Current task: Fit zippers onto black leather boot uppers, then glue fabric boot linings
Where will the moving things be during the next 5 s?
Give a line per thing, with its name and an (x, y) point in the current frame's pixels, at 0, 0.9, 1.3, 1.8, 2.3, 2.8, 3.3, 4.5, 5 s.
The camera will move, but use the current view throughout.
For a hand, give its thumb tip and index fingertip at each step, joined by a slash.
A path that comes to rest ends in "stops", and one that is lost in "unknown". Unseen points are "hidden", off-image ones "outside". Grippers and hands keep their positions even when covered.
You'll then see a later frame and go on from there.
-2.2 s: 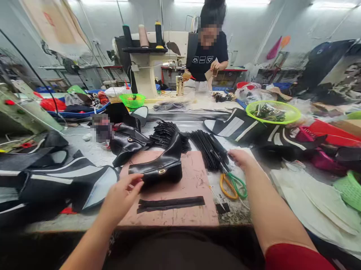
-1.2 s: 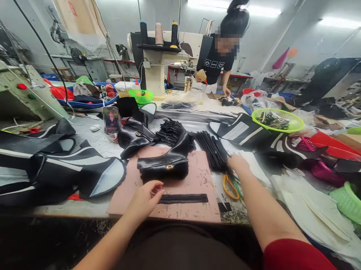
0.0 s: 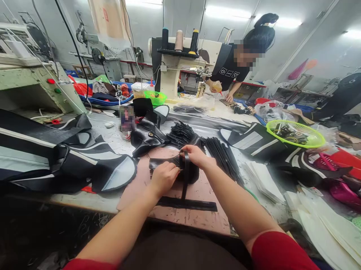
black leather boot upper with gold buckle: (176, 164) (179, 160) (180, 163) (199, 144) (238, 117) stops
black leather boot upper with gold buckle: (148, 138) (148, 138) (148, 138) (148, 138) (148, 138) (147, 135) (152, 151) (190, 152) (180, 172)
black leather strip: (186, 176) (176, 158) (181, 174) (201, 154) hidden hidden hidden hidden hidden
left hand: (180, 170)/(177, 173) (176, 167)/(176, 171) (176, 167)/(177, 171) (162, 168)/(165, 161) unknown
right hand: (179, 155)/(181, 153) (182, 180)/(181, 173) (190, 196)/(189, 192) (217, 125)/(218, 131) (226, 127)/(225, 125) (171, 164)/(166, 162) (164, 149)/(163, 149) unknown

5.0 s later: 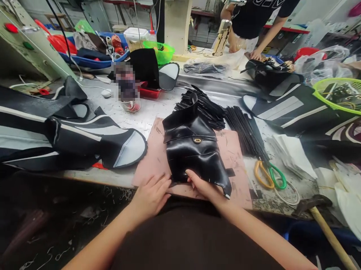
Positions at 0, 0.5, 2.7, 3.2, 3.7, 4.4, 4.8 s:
black leather boot upper with gold buckle: (193, 146) (191, 148) (193, 145) (193, 144) (187, 146) stops
left hand: (168, 192)/(173, 182) (172, 196)/(176, 186) (187, 197)/(186, 175) (183, 191)/(187, 177) (177, 197)/(183, 185) (182, 192)/(186, 186) (188, 189)/(191, 186)
right hand: (186, 169)/(189, 184) (182, 172)/(186, 187) (196, 175)/(192, 170) (210, 188)/(212, 174) (204, 176)/(202, 172) (205, 170)/(207, 170) (203, 169)/(206, 168)

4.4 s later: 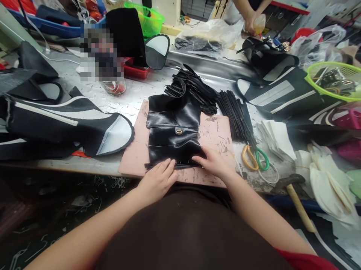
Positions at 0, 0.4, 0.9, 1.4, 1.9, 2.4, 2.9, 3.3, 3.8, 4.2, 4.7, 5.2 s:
black leather boot upper with gold buckle: (174, 133) (175, 132) (175, 131) (176, 130) (177, 127) (178, 124) (174, 124) (173, 124) (172, 126) (175, 124) (185, 123) (189, 124)
black zipper: (178, 167) (185, 164) (169, 167) (168, 165) (167, 164) (173, 161) (169, 162) (166, 162) (163, 165) (166, 164) (176, 163) (176, 164)
scissors with yellow and green handles: (254, 152) (254, 152) (254, 152) (254, 152) (254, 152) (254, 152) (273, 159) (234, 202) (213, 186) (241, 196) (247, 193) (268, 165)
left hand: (170, 178)/(174, 173) (176, 176)/(180, 172) (184, 177)/(187, 171) (188, 180)/(192, 169) (192, 181)/(199, 162) (197, 185)/(198, 165) (197, 184)/(197, 165) (198, 185)/(201, 159) (197, 188)/(200, 162) (197, 184)/(199, 162) (198, 178)/(200, 159) (196, 181)/(203, 159)
right hand: (193, 157)/(196, 156) (192, 155)/(195, 154) (191, 154)/(194, 154) (201, 156)/(205, 150) (204, 158)/(207, 154) (219, 162)/(215, 160) (285, 166)/(281, 156) (224, 196)/(219, 192) (205, 179)/(205, 183) (247, 187)/(227, 188) (243, 199)/(252, 186) (271, 170)/(279, 164)

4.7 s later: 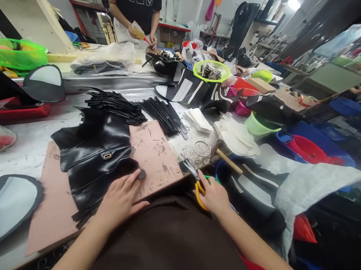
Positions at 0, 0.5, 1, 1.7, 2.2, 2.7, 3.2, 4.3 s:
black leather boot upper with gold buckle: (99, 157) (104, 156) (100, 161) (100, 161) (96, 168) (85, 176) stops
black zipper: (102, 205) (101, 206) (111, 202) (111, 202) (115, 203) (76, 232) (79, 231) (83, 231)
scissors with yellow and green handles: (199, 180) (201, 149) stops
left hand: (146, 198)/(142, 178) (146, 202)/(145, 176) (189, 192)/(188, 170) (163, 205)/(165, 193) (103, 207)/(104, 198) (129, 201)/(132, 196) (134, 199)/(135, 199) (137, 203)/(138, 205)
right hand: (196, 188)/(199, 172) (203, 153)/(206, 145) (178, 154)/(174, 151) (165, 134)/(164, 135) (135, 182)/(135, 182) (131, 189)/(134, 176) (136, 197)/(137, 200) (173, 207)/(179, 210)

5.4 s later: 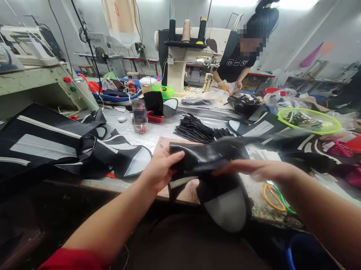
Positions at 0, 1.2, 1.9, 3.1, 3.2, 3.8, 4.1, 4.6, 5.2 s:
black leather boot upper with gold buckle: (212, 167) (205, 179) (207, 175) (205, 177) (205, 176) (204, 175) (205, 175) (202, 175) (200, 174)
black zipper: (200, 170) (195, 179) (201, 181) (188, 181) (189, 181) (192, 182) (192, 181) (187, 182) (186, 181)
left hand: (184, 160)/(183, 153) (185, 170)/(183, 168) (189, 170)/(188, 168) (186, 178)/(182, 181) (187, 177)/(181, 181) (189, 184)/(192, 183) (186, 188)/(191, 186) (181, 198)/(181, 202) (182, 194)/(184, 197)

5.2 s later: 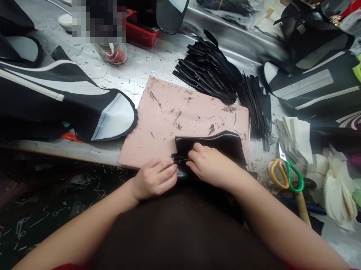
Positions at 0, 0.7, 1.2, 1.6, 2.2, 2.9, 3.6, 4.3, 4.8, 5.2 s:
black zipper: (183, 158) (185, 158) (188, 156) (189, 156) (197, 155) (198, 156) (202, 156) (203, 156) (198, 155) (212, 154)
left hand: (175, 172)/(177, 175) (175, 171)/(176, 174) (187, 185)/(189, 161) (187, 173)/(191, 165) (188, 171)/(194, 166) (190, 171)/(197, 163) (192, 173)/(199, 164) (190, 174)/(193, 170) (202, 169)/(207, 160) (203, 167)/(206, 159)
right hand: (188, 162)/(191, 162) (191, 163)/(196, 161) (199, 154)/(201, 157) (198, 156)/(201, 157) (208, 157)/(210, 161) (207, 157)/(208, 160) (212, 164)/(217, 166) (211, 157)/(212, 163) (210, 155)/(210, 159) (232, 162)/(236, 162)

